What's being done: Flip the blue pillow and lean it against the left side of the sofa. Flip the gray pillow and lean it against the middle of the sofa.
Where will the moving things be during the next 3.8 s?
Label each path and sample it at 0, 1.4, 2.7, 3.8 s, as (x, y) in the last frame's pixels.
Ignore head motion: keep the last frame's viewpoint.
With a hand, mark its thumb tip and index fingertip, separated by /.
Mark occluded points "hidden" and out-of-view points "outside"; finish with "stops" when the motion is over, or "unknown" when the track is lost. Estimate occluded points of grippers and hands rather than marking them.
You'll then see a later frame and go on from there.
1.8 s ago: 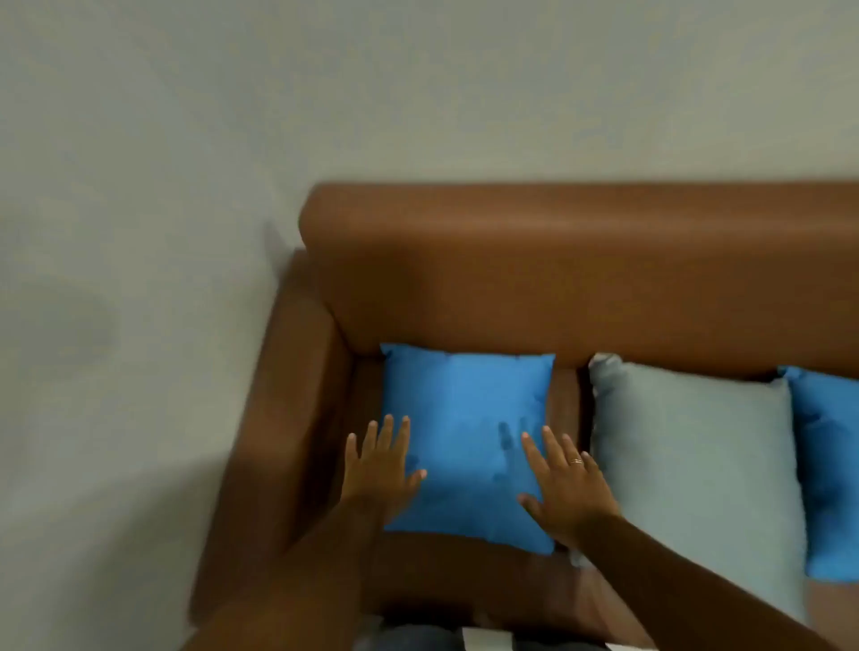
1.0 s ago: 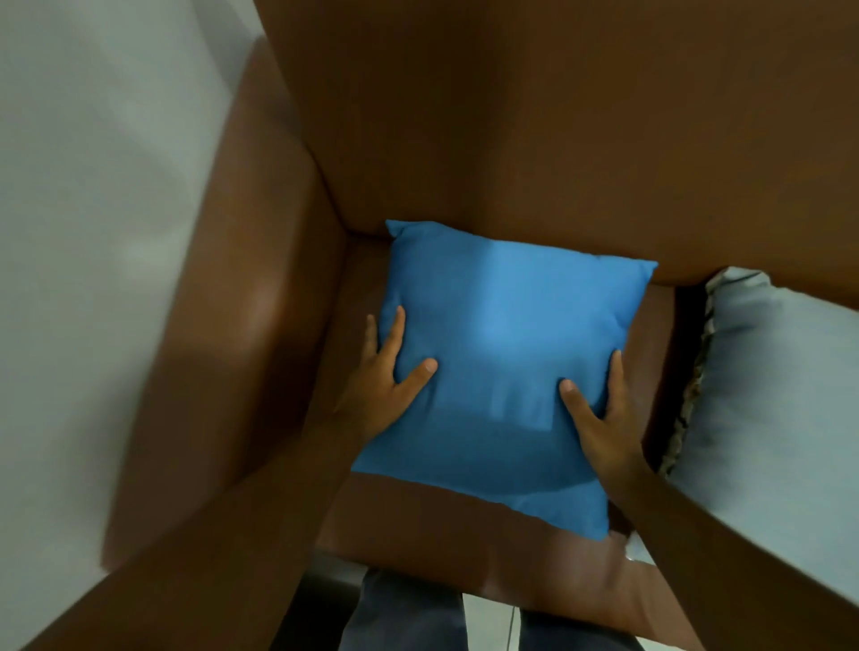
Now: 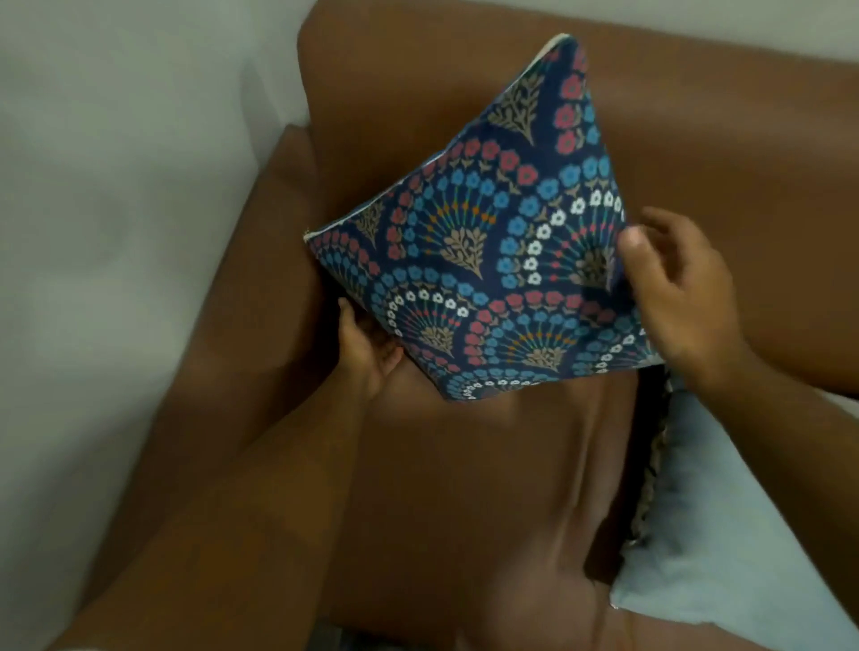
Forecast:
blue pillow with floral fan pattern: (497, 248) (504, 355) stops
gray pillow with cream floral side: (745, 523) (750, 495) (834, 324) (797, 322)
left hand: (352, 294)/(393, 307) (796, 524)/(778, 452) (691, 354)/(707, 363) outside
right hand: (626, 229)/(624, 223) (856, 541)/outside outside outside

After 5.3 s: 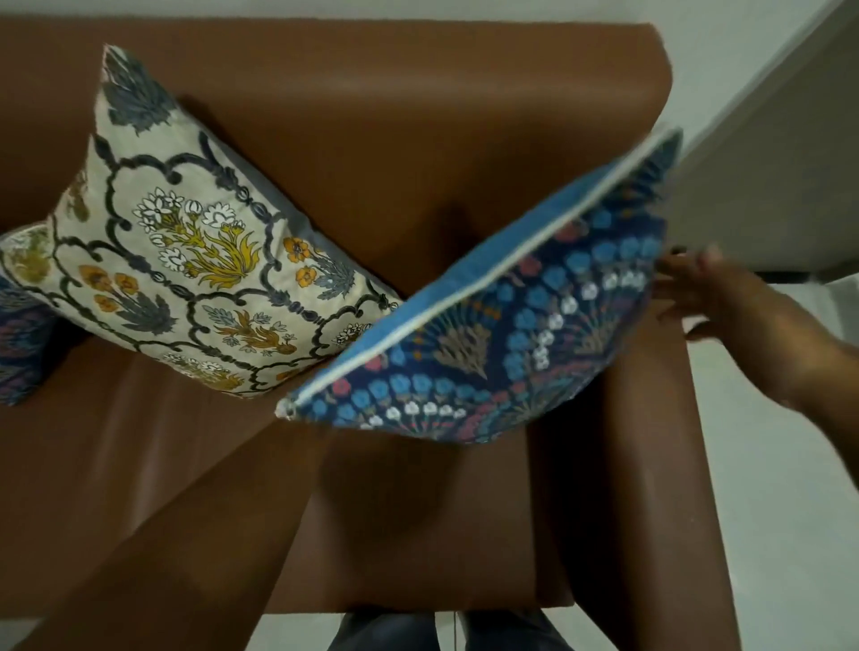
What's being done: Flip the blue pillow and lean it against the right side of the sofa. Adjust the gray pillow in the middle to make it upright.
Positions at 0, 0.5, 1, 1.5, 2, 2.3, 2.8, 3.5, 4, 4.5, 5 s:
gray pillow with cream floral side: (181, 248) (181, 248) (181, 248) (181, 248) (181, 248) (181, 248) (181, 248) (181, 248) (202, 255) (197, 253) (209, 250)
blue pillow with floral fan pattern: (503, 322) (448, 287) (525, 242) (524, 256) (540, 251) (562, 248) (556, 247) (544, 291) stops
left hand: (379, 345)/(398, 364) (374, 363)/(416, 366) (443, 322)/(477, 336) (382, 318)/(425, 310) (461, 224)/(439, 207) (536, 222)/(509, 199) (523, 262)/(457, 196) (130, 221)/(49, 155) (53, 216)/(54, 181) (58, 254)/(18, 187) (98, 241)/(67, 184)
right hand: (687, 250)/(629, 266) (513, 307)/(540, 260) (584, 278)/(659, 233) (569, 390)/(656, 362) (630, 352)/(571, 338) (630, 370)/(577, 349) (628, 347)/(563, 313) (409, 348)/(365, 362) (319, 323)/(284, 314) (310, 341)/(289, 338) (304, 312)/(302, 314)

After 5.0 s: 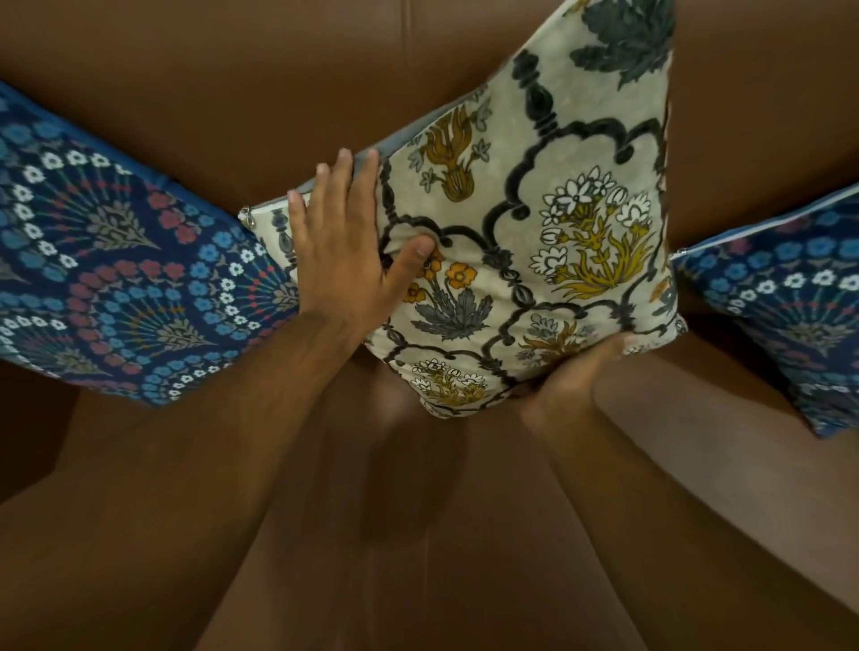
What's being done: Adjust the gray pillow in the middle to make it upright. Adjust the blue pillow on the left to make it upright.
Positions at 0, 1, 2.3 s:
blue pillow with floral fan pattern: (121, 262) (121, 262) (41, 238)
gray pillow with cream floral side: (497, 242) (520, 247) (277, 323)
left hand: (426, 228)/(365, 157) (425, 247)/(369, 196) outside
right hand: (626, 323)/(564, 324) (623, 331)/(584, 328) (213, 313)/(202, 302)

